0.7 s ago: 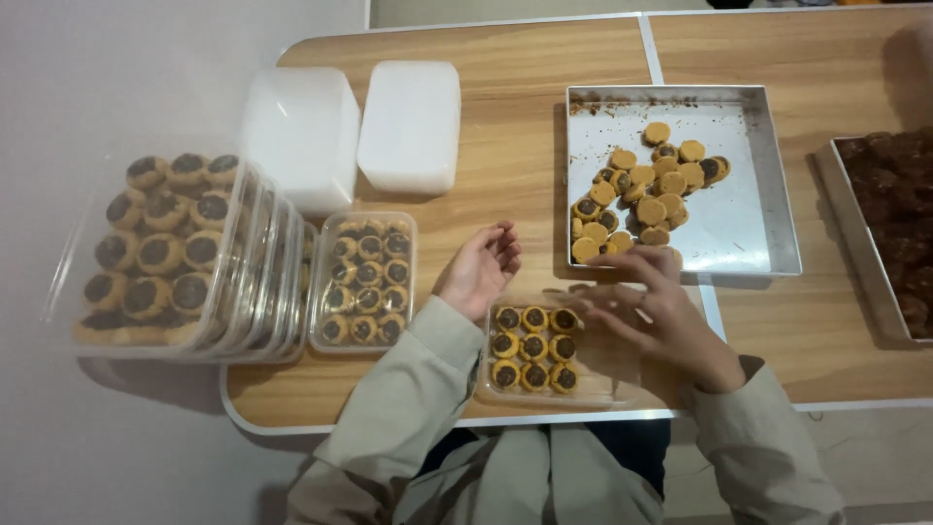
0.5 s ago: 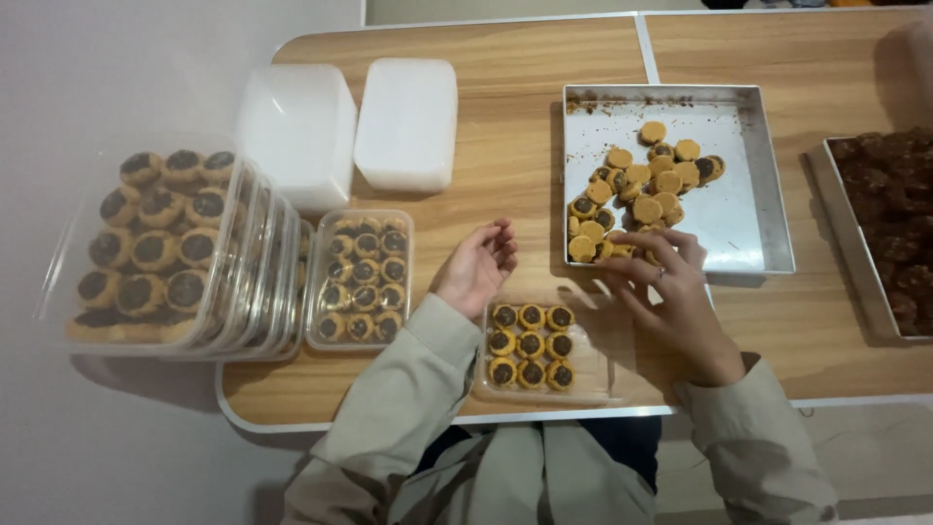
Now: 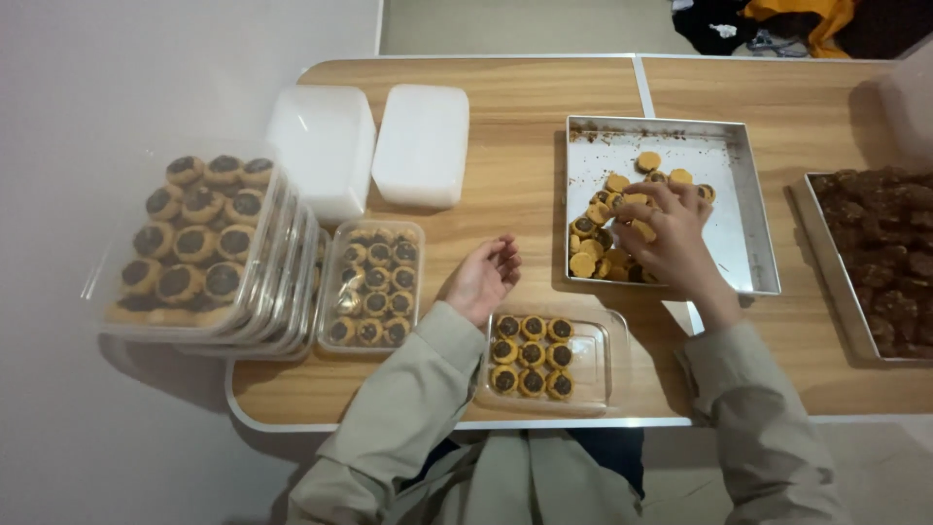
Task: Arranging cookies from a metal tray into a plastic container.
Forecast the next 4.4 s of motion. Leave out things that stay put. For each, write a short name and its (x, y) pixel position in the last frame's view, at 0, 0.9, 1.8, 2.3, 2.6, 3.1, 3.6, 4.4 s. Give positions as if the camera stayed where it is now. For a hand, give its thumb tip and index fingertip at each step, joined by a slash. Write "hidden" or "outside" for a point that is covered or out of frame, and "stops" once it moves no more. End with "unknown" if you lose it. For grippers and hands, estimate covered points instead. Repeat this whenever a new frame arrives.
round cookie with chocolate center: (583, 226) (583, 226) (592, 228) (592, 228) (594, 223) (597, 256) (594, 297) (610, 240)
right hand: (617, 230)/(614, 222) (576, 234)/(586, 222) (601, 240)/(591, 221) (600, 239)/(589, 217) (596, 237)/(607, 228) (599, 277)/(596, 249) (601, 321)/(592, 289) (605, 260)/(614, 267)

